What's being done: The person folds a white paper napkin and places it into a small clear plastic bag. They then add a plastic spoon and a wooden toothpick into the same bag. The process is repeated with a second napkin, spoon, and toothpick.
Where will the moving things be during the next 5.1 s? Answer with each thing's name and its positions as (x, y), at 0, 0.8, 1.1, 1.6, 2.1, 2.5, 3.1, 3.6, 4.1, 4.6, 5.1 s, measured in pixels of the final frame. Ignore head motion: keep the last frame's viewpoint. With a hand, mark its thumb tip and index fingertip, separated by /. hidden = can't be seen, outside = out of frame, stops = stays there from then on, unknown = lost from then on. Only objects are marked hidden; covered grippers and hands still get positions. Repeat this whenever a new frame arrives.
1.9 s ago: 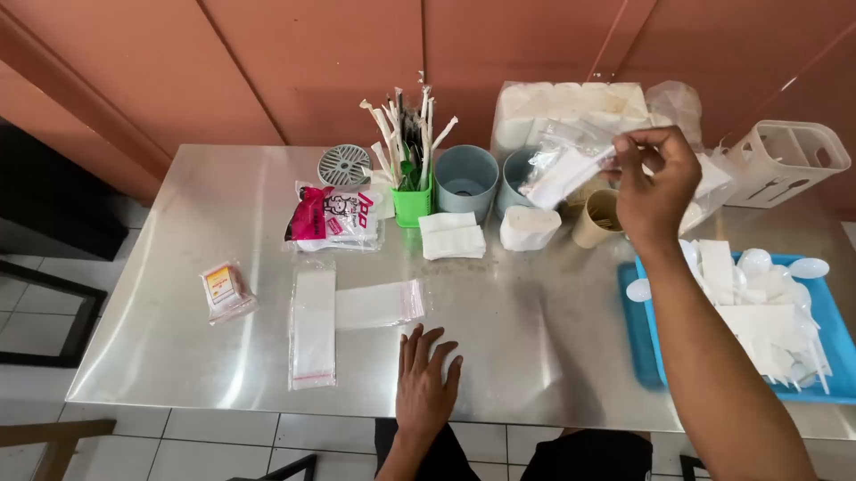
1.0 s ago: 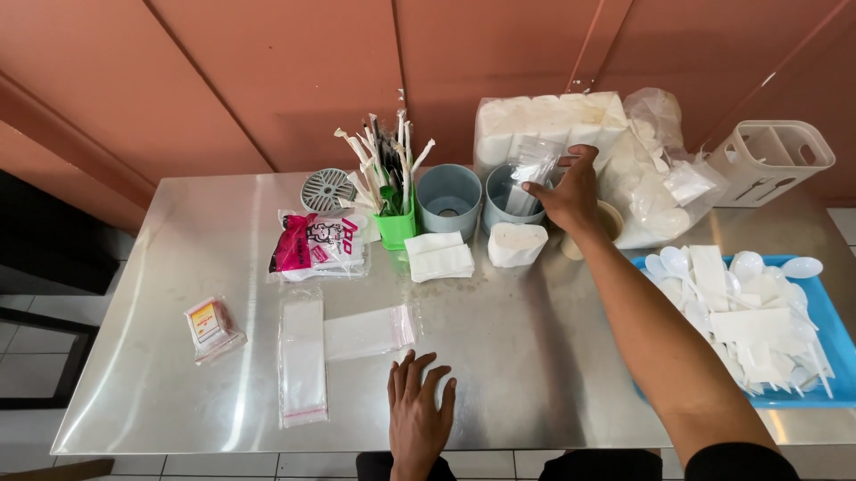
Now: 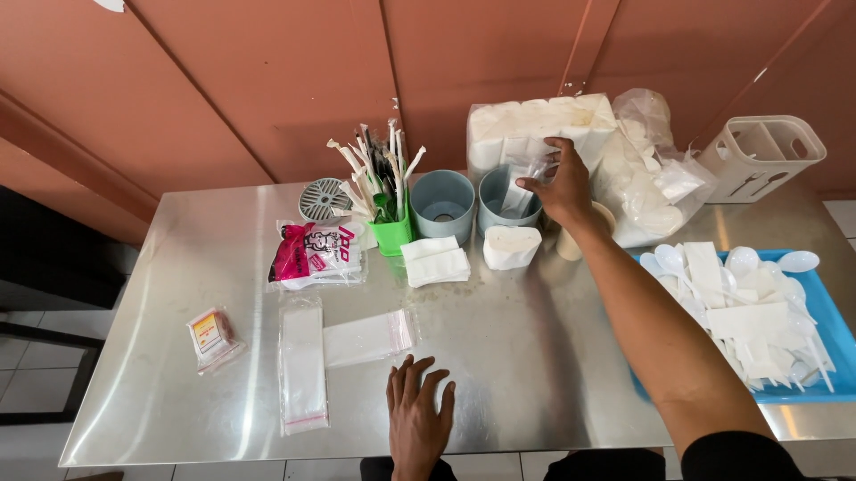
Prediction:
white paper napkin: (704, 271) (704, 271) (704, 271) (704, 271) (704, 271) (704, 271) (707, 245) (702, 268) (695, 257) (587, 347) (568, 378)
left hand: (450, 385)/(446, 375) (451, 387)/(446, 373) (467, 399)/(452, 374) (474, 399)/(458, 359) (472, 398)/(456, 361) (470, 398)/(455, 361) (471, 399)/(455, 361) (472, 398)/(455, 361) (465, 397)/(455, 366) (579, 426)/(538, 334) (563, 434)/(558, 440)
right hand: (515, 182)/(547, 142) (556, 385)/(565, 342) (557, 386)/(565, 347) (567, 386)/(566, 358) (569, 381)/(565, 362) (702, 269)/(708, 265) (716, 240)/(721, 238) (711, 249)/(736, 237) (742, 244)/(747, 247) (639, 319)/(629, 309) (617, 288)/(612, 281)

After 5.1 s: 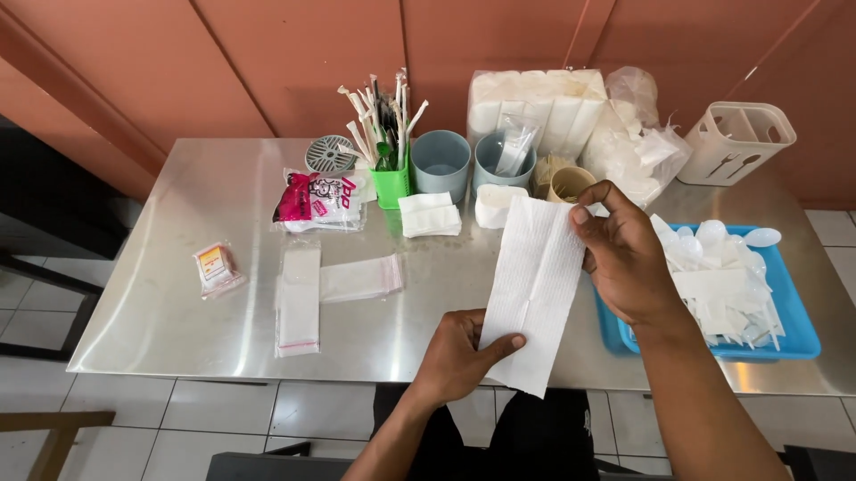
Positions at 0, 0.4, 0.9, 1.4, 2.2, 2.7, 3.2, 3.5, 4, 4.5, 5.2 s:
white paper napkin: (534, 291) (515, 291) (506, 326) (516, 328) (521, 318) (524, 316) (523, 320) (521, 324) (509, 330) (522, 298) (518, 307)
left hand: (524, 337)/(521, 344) (511, 319)/(517, 323) (480, 308)/(503, 314) (509, 314)/(522, 314) (519, 324)/(519, 318) (510, 320)/(513, 317) (517, 326)/(521, 323) (525, 331)/(522, 325) (484, 302)/(505, 311) (484, 309)/(523, 312) (484, 305)/(506, 323)
right hand: (582, 213)/(580, 210) (550, 219)/(558, 223) (534, 295)/(537, 283) (592, 324)/(593, 295) (523, 323)/(524, 322) (557, 320)/(559, 320) (528, 329)/(532, 329) (529, 331)/(531, 330) (536, 320)/(531, 318) (510, 333)/(505, 322) (557, 309)/(551, 306)

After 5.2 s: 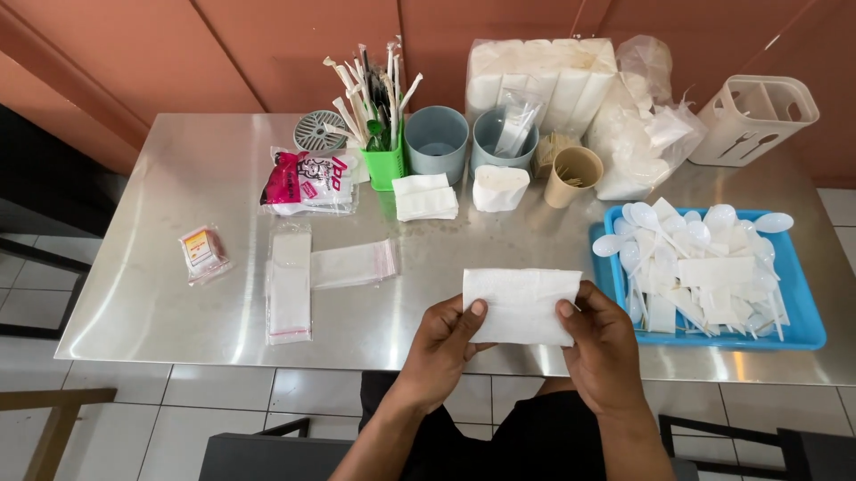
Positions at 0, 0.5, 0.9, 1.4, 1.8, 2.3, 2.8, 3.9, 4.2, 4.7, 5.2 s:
white paper napkin: (520, 306) (519, 313) (515, 322) (518, 323) (522, 318) (524, 322) (520, 321) (516, 324) (518, 320) (522, 320) (519, 327)
left hand: (483, 302)/(506, 320) (468, 301)/(488, 305) (458, 307)/(485, 315) (464, 308)/(496, 297) (486, 310)/(499, 303) (493, 318)/(504, 308) (488, 315)/(502, 308) (506, 303)/(498, 304) (476, 295)/(499, 304) (495, 304)/(508, 298) (491, 317)/(498, 308)
right hand: (561, 304)/(554, 300) (566, 309)/(566, 296) (575, 316)/(565, 315) (546, 319)/(562, 284) (555, 316)/(569, 292) (522, 325)/(537, 310) (563, 307)/(561, 303) (534, 321)/(535, 321) (540, 318)/(540, 315) (547, 316)/(546, 312) (534, 330)/(537, 323)

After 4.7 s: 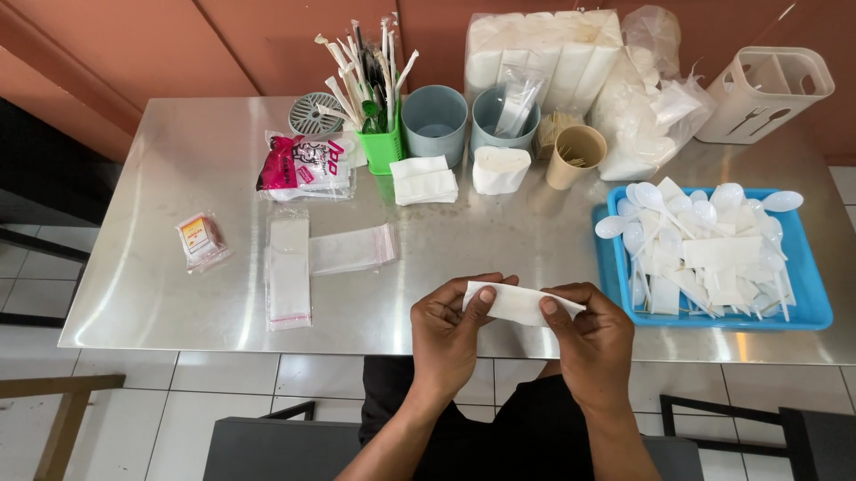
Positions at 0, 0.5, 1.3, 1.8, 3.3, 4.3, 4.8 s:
white paper napkin: (519, 303) (516, 310) (506, 267) (507, 267) (490, 271) (527, 284) (550, 285)
small clear plastic bag: (350, 250) (350, 250) (350, 250) (343, 250) (434, 253) (475, 250) (502, 244)
left hand: (491, 288)/(504, 281) (488, 300)/(495, 292) (347, 267)/(352, 260) (339, 258)/(336, 250) (433, 266)/(433, 288) (376, 262)/(440, 255) (430, 240)/(429, 257)
right hand: (544, 299)/(544, 295) (532, 313)/(535, 306) (521, 273)/(526, 272) (522, 273)/(526, 272) (533, 274)/(501, 261) (569, 259)/(552, 275) (590, 259)/(578, 273)

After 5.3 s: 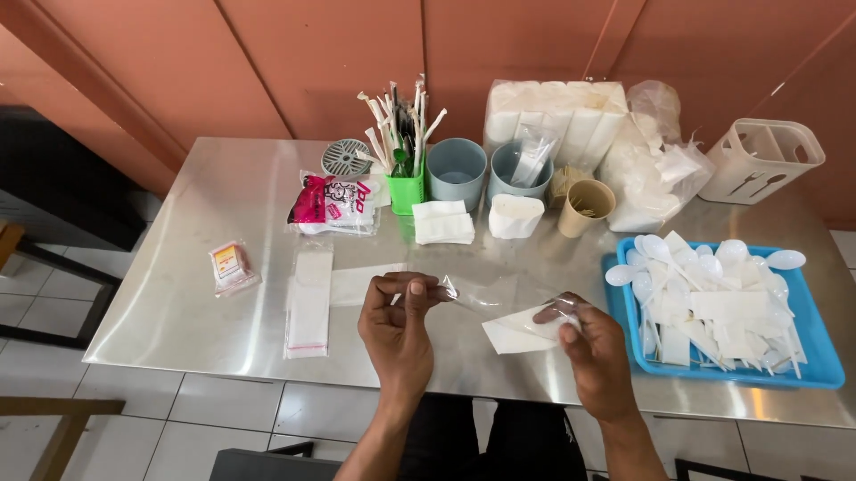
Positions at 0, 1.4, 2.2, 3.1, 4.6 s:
white paper napkin: (524, 330) (545, 349) (554, 317) (552, 318) (529, 323)
small clear plastic bag: (500, 297) (410, 285) (436, 287) (510, 309) (538, 319)
left hand: (414, 282)/(423, 292) (420, 276)/(436, 280) (457, 292)/(471, 297) (505, 312)/(506, 308) (493, 316)/(513, 302)
right hand: (564, 324)/(538, 322) (553, 346)/(558, 345) (576, 325)/(588, 323) (580, 329)/(596, 305) (576, 331)/(586, 283)

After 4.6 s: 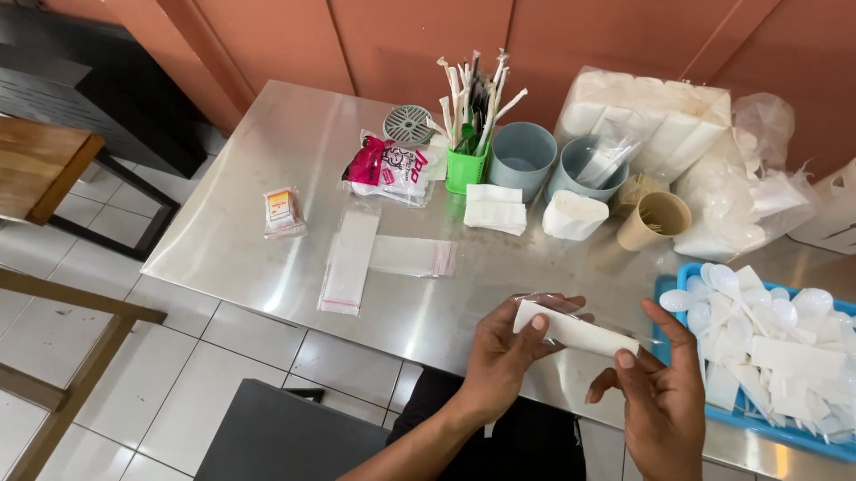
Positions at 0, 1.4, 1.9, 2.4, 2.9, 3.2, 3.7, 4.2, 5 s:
white paper napkin: (575, 333) (549, 315) (540, 320) (531, 313) (523, 311) (524, 312) (509, 303) (482, 290) (467, 294)
small clear plastic bag: (586, 330) (571, 319) (565, 326) (557, 320) (547, 316) (550, 319) (532, 310) (512, 294) (493, 299)
left hand: (543, 318)/(564, 308) (544, 313)/(573, 305) (551, 323)/(582, 318) (549, 319)/(586, 318) (564, 332)/(589, 317) (552, 323)/(589, 317) (521, 306)/(552, 295) (509, 300)/(525, 283) (495, 309)/(505, 284)
right hand: (624, 352)/(643, 304) (609, 355)/(665, 312) (610, 353)/(658, 335) (616, 353)/(673, 326) (612, 357)/(665, 330) (613, 356)/(670, 327) (621, 363)/(661, 341) (686, 388)/(701, 377) (744, 387)/(751, 381)

